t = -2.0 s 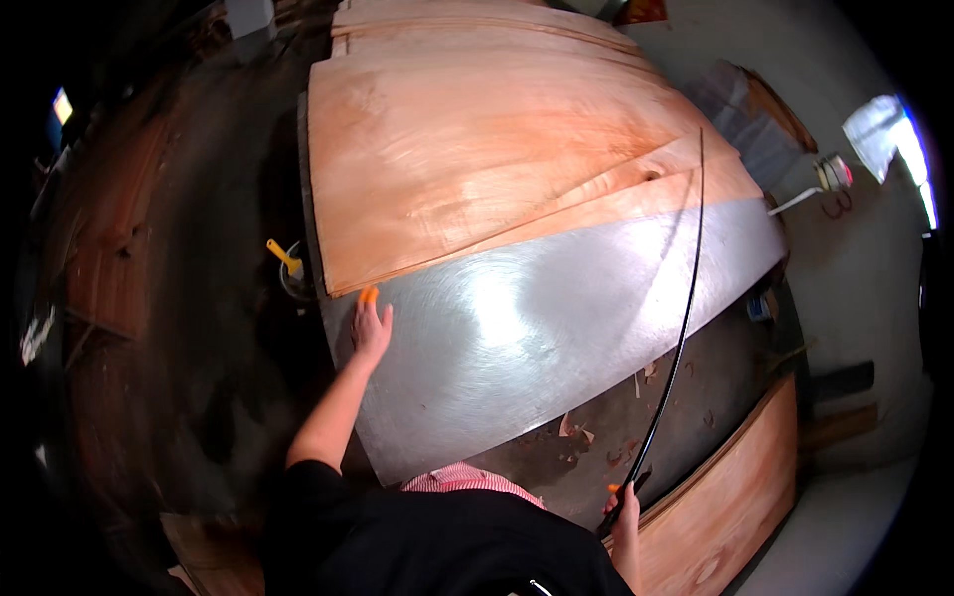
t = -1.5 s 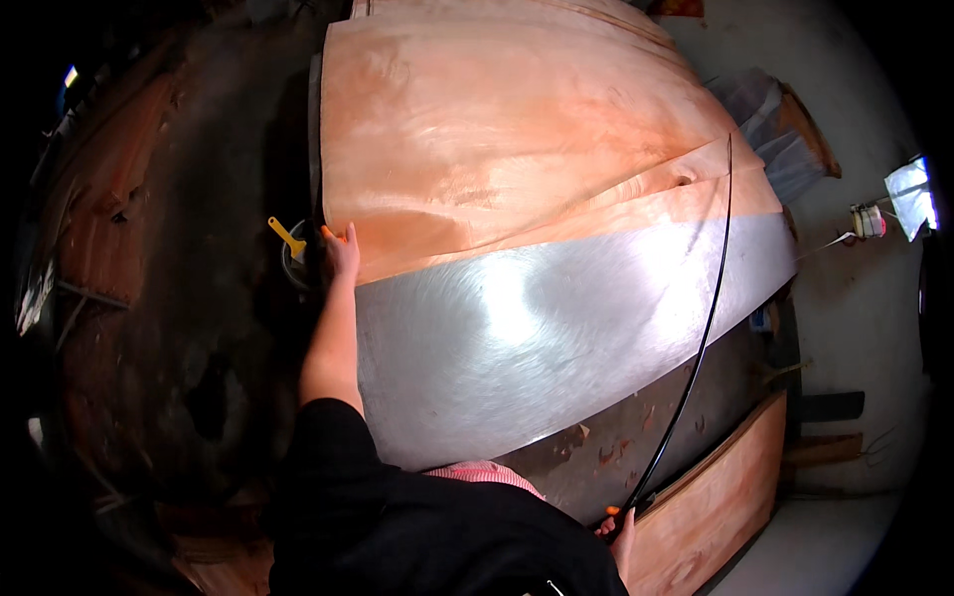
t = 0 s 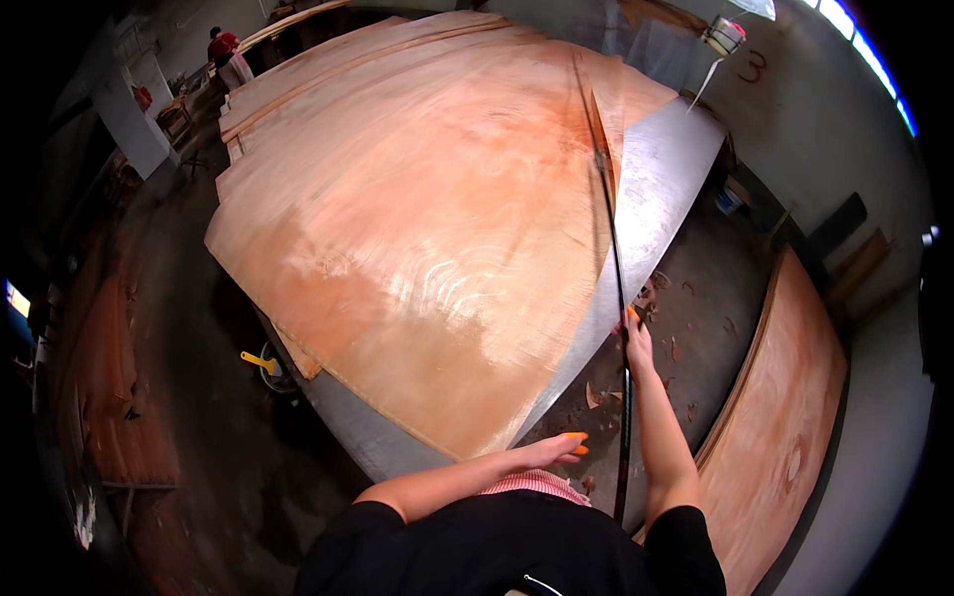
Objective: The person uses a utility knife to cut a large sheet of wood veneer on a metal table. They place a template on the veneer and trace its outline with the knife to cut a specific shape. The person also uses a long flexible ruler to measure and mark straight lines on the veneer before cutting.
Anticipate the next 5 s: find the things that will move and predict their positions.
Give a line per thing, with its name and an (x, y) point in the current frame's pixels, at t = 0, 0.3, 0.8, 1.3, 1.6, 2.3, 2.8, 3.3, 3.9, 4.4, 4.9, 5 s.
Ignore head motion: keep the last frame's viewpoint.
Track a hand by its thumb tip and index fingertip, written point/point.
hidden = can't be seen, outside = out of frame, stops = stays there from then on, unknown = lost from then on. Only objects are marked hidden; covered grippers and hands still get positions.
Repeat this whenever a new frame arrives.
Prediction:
long black flexible rod: (614, 246) (587, 255) (504, 221) (457, 174) stops
black utility knife: (632, 320) (632, 309) (653, 442) (636, 498) (626, 526) (662, 477) (708, 389) (672, 206) (641, 155) (678, 220) (697, 284) (689, 293)
large veneer sheet with knot hole: (455, 201) (455, 201) (455, 201) (455, 201) (455, 201) (455, 201) (502, 155) (508, 153) (486, 177) (528, 200) (473, 209) (473, 209)
left hand: (577, 439)/(586, 443) (629, 455)/(636, 467) (504, 312)/(498, 314) (470, 377)/(451, 359) (558, 452)/(550, 441) (603, 333)/(595, 330) (617, 203)/(603, 198) (646, 237)/(634, 221) (589, 269)/(591, 270) (595, 321)/(596, 325) (625, 324)/(628, 329) (630, 332)/(631, 338)
right hand: (637, 317)/(628, 317) (626, 305)/(617, 302) (645, 447)/(643, 452) (602, 530)/(603, 537) (617, 531)/(615, 536) (655, 479)/(652, 483) (702, 391)/(698, 394) (671, 212)/(668, 210) (631, 152)/(639, 157) (672, 211)/(671, 215) (692, 282)/(689, 284) (689, 296)/(687, 299)

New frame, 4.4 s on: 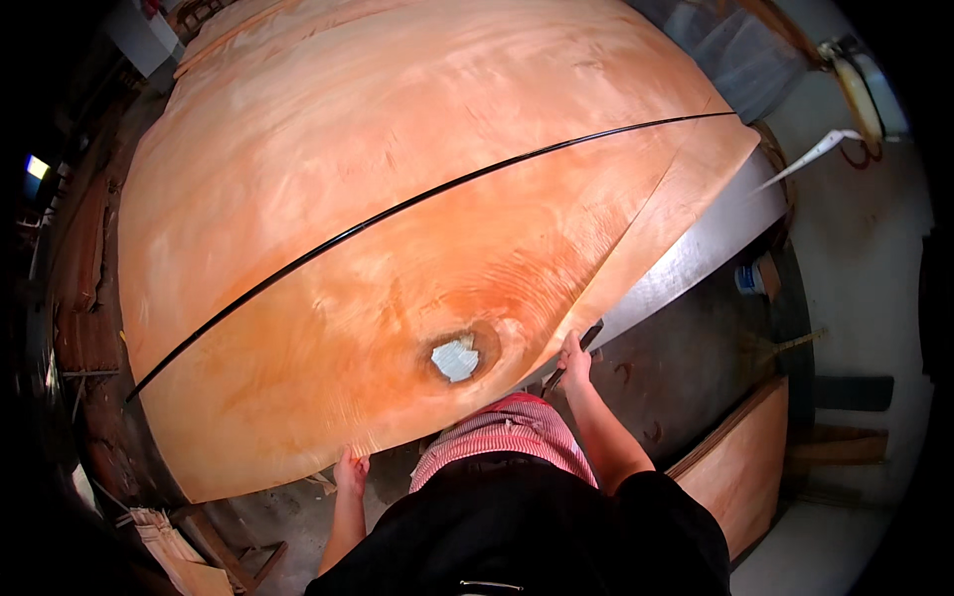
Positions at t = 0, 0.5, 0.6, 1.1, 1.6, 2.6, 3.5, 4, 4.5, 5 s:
black utility knife: (575, 353) (552, 443) (534, 447) (506, 477) (499, 487) (308, 517) (318, 527) (322, 562) (466, 582) (490, 562)
large veneer sheet with knot hole: (410, 209) (332, 211) stops
small veneer sheet with leaf-shaped cutouts: hidden hidden hidden outside outside outside outside outside outside (146, 511)
left hand: (344, 446)/(352, 444) (365, 472)/(377, 472) (369, 482)/(378, 482) (400, 558)/(403, 558) (421, 587)/(419, 585) (313, 589)/(318, 585) (245, 591)/(250, 585) outside outside (173, 538)/(169, 517)
right hand: (574, 333)/(569, 339) (545, 438)/(543, 435) (527, 452)/(528, 450) (508, 486)/(507, 481) (500, 497)/(499, 492) (314, 523)/(316, 522) (321, 535)/(329, 532) (326, 570)/(326, 565) (462, 586)/(463, 584) (487, 569)/(485, 564)

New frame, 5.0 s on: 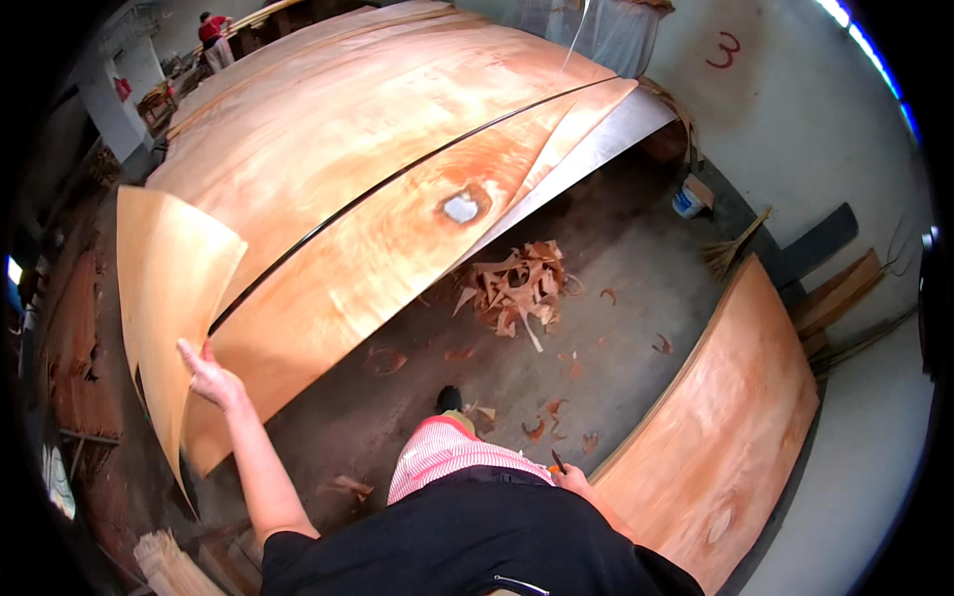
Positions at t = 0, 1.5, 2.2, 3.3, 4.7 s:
black utility knife: (559, 463) (587, 180) (527, 183) (493, 215) (508, 191)
small veneer sheet with leaf-shaped cutouts: (167, 298) (430, 222) (454, 246) (447, 254) (447, 254)
left hand: (181, 343)/(184, 337) (468, 246)/(442, 232) (481, 246)/(457, 228) (443, 229)/(422, 219) unknown
right hand: (558, 472)/(554, 471) (588, 180)/(593, 182) (518, 189)/(522, 190) (500, 219)/(498, 222) (517, 178)/(513, 181)

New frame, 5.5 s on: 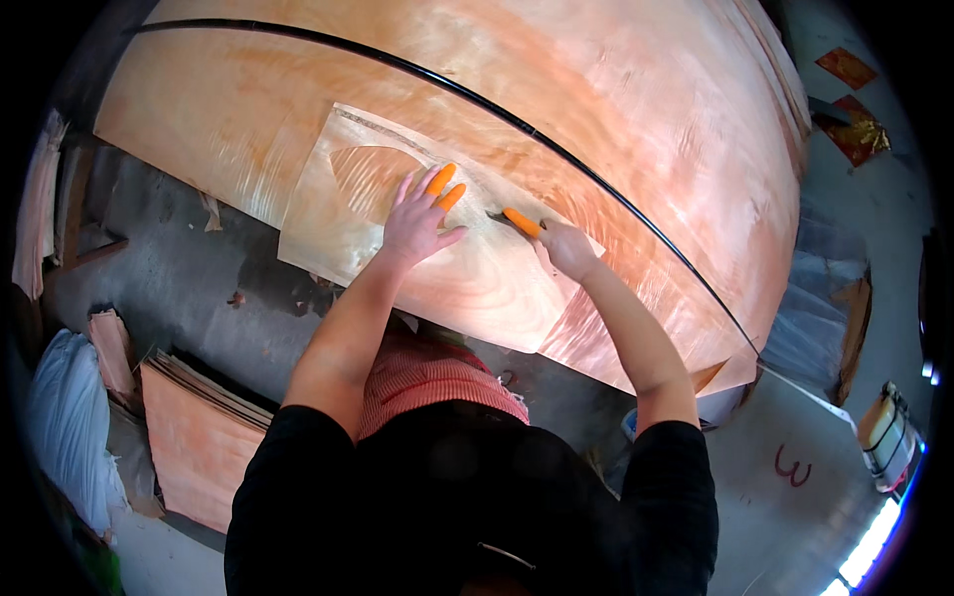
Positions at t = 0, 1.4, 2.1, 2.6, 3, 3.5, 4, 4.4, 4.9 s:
black utility knife: (517, 225) (515, 322) (602, 256) (482, 409) (509, 448) (600, 454) (814, 407) (802, 411) (783, 415)
small veneer sheet with leaf-shaped cutouts: (435, 238) (435, 238) (460, 237) (495, 287) (488, 344) (617, 66) (613, 293) (677, 399) (677, 399)
left hand: (461, 226)/(461, 190) (481, 252)/(493, 219) (476, 257)/(496, 244) (479, 259)/(495, 245) (425, 242)/(432, 229) (498, 55)/(524, 29) (397, 226)/(410, 193) (388, 294)/(385, 263) (446, 275)/(448, 243)
right hand: (543, 240)/(538, 236) (509, 345)/(517, 331) (595, 263)/(604, 253) (493, 402)/(503, 386) (494, 430)/(521, 421) (597, 435)/(616, 431) (826, 397)/(825, 388) (816, 404)/(819, 388) (788, 405)/(790, 389)

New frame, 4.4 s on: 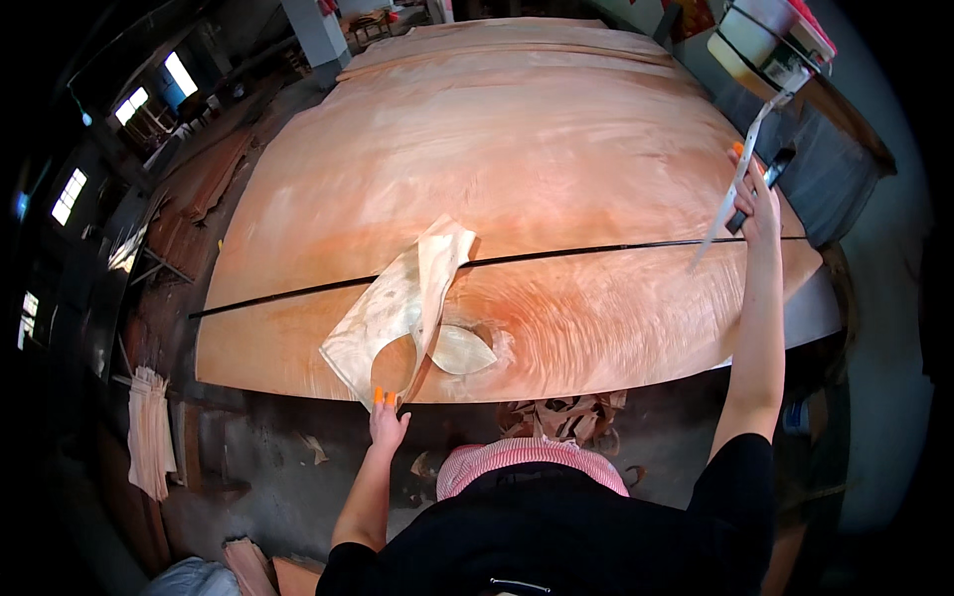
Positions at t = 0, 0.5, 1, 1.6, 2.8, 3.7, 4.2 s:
black utility knife: (760, 191) (759, 221) (759, 241) (755, 215) (656, 296) (671, 344) (671, 325)
long white tape strip: (741, 171) (757, 190) (766, 178) (747, 175) (724, 203) (749, 183) (754, 175)
left hand: (407, 415)/(392, 393) (423, 378)/(410, 358) (423, 382)/(411, 361) (424, 390)/(413, 371) (549, 302)/(550, 276) (681, 262)/(685, 263) (669, 264)/(677, 258)
right hand: (755, 167)/(740, 158) (746, 209)/(733, 199) (746, 231)/(744, 219) (742, 199)/(730, 197) (643, 283)/(629, 280) (650, 324)/(650, 309) (648, 308)/(635, 296)

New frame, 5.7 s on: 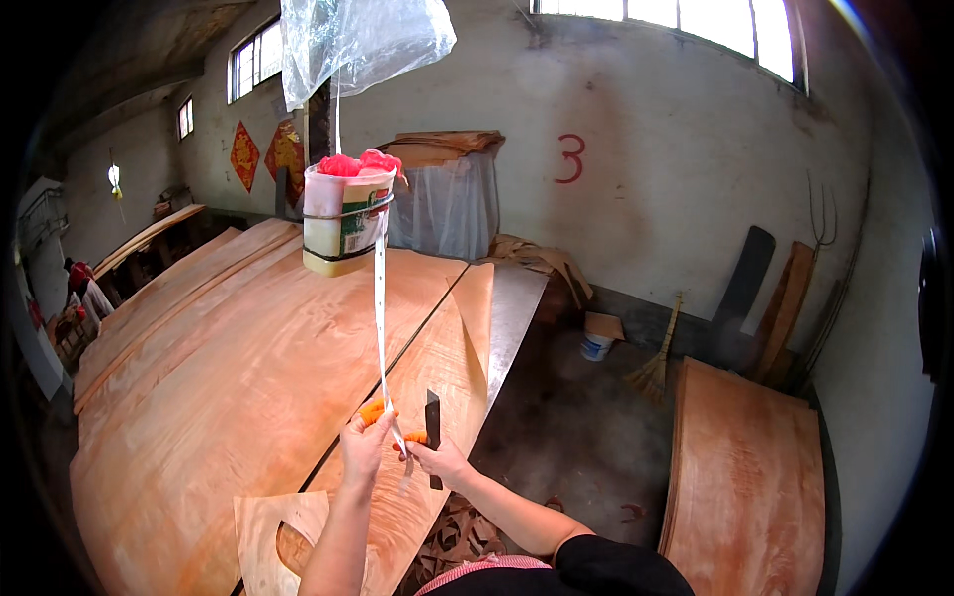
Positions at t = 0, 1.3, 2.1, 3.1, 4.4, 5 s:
black utility knife: (434, 437) (438, 463) (403, 515) (417, 538) (416, 557) (426, 543)
small veneer sheet with leaf-shaped cutouts: (283, 544) (283, 544) (283, 544) (283, 544) (283, 544) (260, 563)
long white tape strip: (380, 320) (392, 289) stops
short piece of white tape: hidden (421, 486) (396, 544) (391, 553) (395, 565) (412, 559)
left hand: (388, 415)/(390, 409) (417, 495)/(410, 483) (389, 534)/(353, 502) (392, 584)/(369, 568) (401, 581)/(379, 559) (353, 593)/(330, 583)
right hand: (407, 442)/(397, 445) (420, 473)/(416, 480) (396, 524)/(395, 533) (411, 553)/(417, 556) (410, 568)/(413, 571) (421, 556)/(428, 559)

